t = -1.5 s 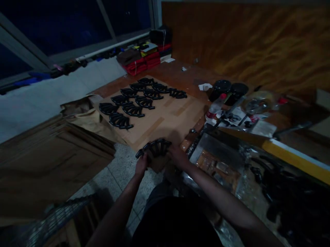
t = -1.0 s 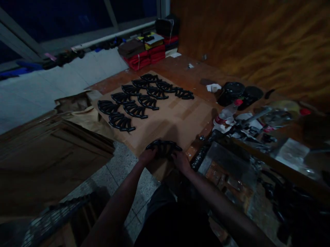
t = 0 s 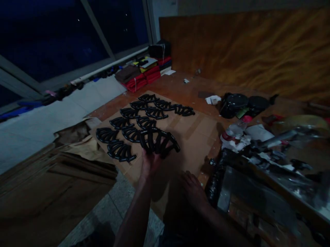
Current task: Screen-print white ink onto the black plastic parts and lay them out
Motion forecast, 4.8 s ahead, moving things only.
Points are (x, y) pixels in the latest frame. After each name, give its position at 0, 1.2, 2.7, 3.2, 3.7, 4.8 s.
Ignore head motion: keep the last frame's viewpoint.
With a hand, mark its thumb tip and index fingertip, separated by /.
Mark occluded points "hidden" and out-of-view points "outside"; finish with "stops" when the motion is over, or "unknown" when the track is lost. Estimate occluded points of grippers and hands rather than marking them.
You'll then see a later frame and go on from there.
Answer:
fan-shaped bunch of black plastic parts: (159, 141) (181, 122) (177, 121) stops
left hand: (142, 144)/(158, 138) (180, 130)/(182, 124) unknown

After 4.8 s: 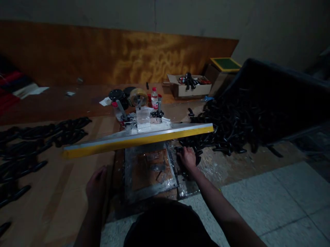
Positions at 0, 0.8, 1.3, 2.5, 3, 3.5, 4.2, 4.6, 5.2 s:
hinged aluminium printing screen with yellow edge: (142, 136) (151, 133) (154, 163) (154, 165) (164, 133) (156, 134) (159, 131) (155, 164) (154, 133)
small ink-covered squeegee: (143, 118) (143, 118) (143, 118) (145, 143) (138, 119) (138, 119) (138, 119) (138, 119) (150, 167)
black plastic handle part: (180, 152) (145, 164) hidden hidden (148, 162) (106, 174) (99, 182) (95, 187) (95, 187)
black plastic handle part: hidden hidden hidden hidden hidden (179, 151) (146, 164) hidden hidden
left hand: (106, 171)/(107, 169) (99, 136)/(101, 137) (120, 169)/(124, 165) (129, 175)/(127, 167) (108, 141)/(119, 138) (111, 180)/(113, 178) (101, 137)/(115, 137) (129, 174)/(128, 166) (133, 174)/(131, 167)
right hand: (179, 154)/(183, 150) (151, 165)/(145, 162) (176, 142)/(173, 138) (146, 149)/(141, 140) (160, 157)/(162, 155) (177, 153)/(177, 153) (157, 166)/(147, 164) (175, 140)/(173, 136) (157, 167)/(154, 169)

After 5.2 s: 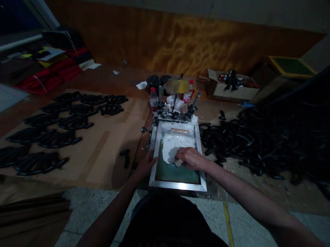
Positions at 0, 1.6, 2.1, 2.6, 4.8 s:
hinged aluminium printing screen with yellow edge: (178, 154) (178, 154) (178, 154) (182, 155) (192, 128)
small ink-covered squeegee: (178, 156) (179, 109) stops
black plastic handle part: hidden (208, 150) (172, 155) hidden hidden
right hand: (180, 159)/(177, 160) (212, 151)/(209, 152) (181, 154)/(175, 152) (206, 143)/(200, 141) (203, 159)/(198, 158)

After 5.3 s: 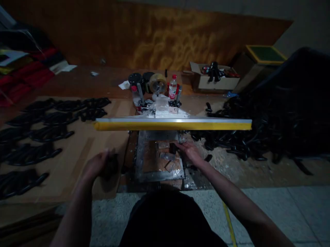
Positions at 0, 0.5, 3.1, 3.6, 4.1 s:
hinged aluminium printing screen with yellow edge: (170, 123) (169, 150) (191, 119) (183, 117) (182, 110)
small ink-covered squeegee: (162, 105) (162, 105) (162, 105) (162, 105) (164, 129)
black plastic handle part: (173, 148) hidden hidden (83, 185) (83, 185)
black plastic handle part: hidden hidden (202, 151) (158, 151) hidden
right hand: (182, 151)/(176, 145) (184, 141)/(181, 143) (201, 157)/(198, 154) (165, 154)/(160, 151) (169, 132)/(169, 122)

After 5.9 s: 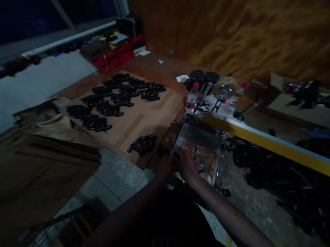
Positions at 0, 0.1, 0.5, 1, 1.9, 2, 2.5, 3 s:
black plastic handle part: (175, 159) (153, 156) hidden hidden hidden hidden hidden hidden
fan-shaped bunch of black plastic parts: (143, 144) (143, 144) (140, 146) (141, 137) (140, 135) (139, 132) (122, 105) (141, 99)
left hand: (172, 151)/(176, 156) (149, 147)/(153, 151) (134, 151)/(136, 156) (136, 140)/(135, 146) (150, 145)/(146, 138) (149, 142)/(145, 136) (105, 109)/(120, 103) (142, 105)/(142, 103)
right hand: (177, 156)/(176, 157) (156, 154)/(155, 154) (151, 144)/(151, 144) (151, 141)/(150, 141) (153, 143)/(151, 139) (154, 142)/(150, 136) (154, 143)/(149, 140) (158, 146)/(150, 142)

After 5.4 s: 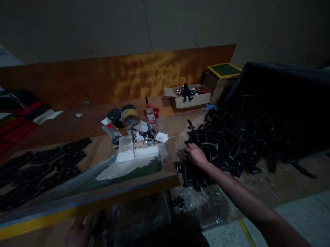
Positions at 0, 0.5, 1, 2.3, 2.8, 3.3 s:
hinged aluminium printing screen with yellow edge: (111, 185) (136, 167) (140, 197) (123, 206) (116, 178) (116, 178)
black plastic handle part: (187, 152) (138, 190) hidden hidden (136, 191) (85, 213)
right hand: (186, 154)/(185, 154) (146, 193)/(138, 191) (160, 159)/(161, 151) (147, 148)/(148, 142) (142, 195)/(144, 190) (179, 171)/(177, 169)

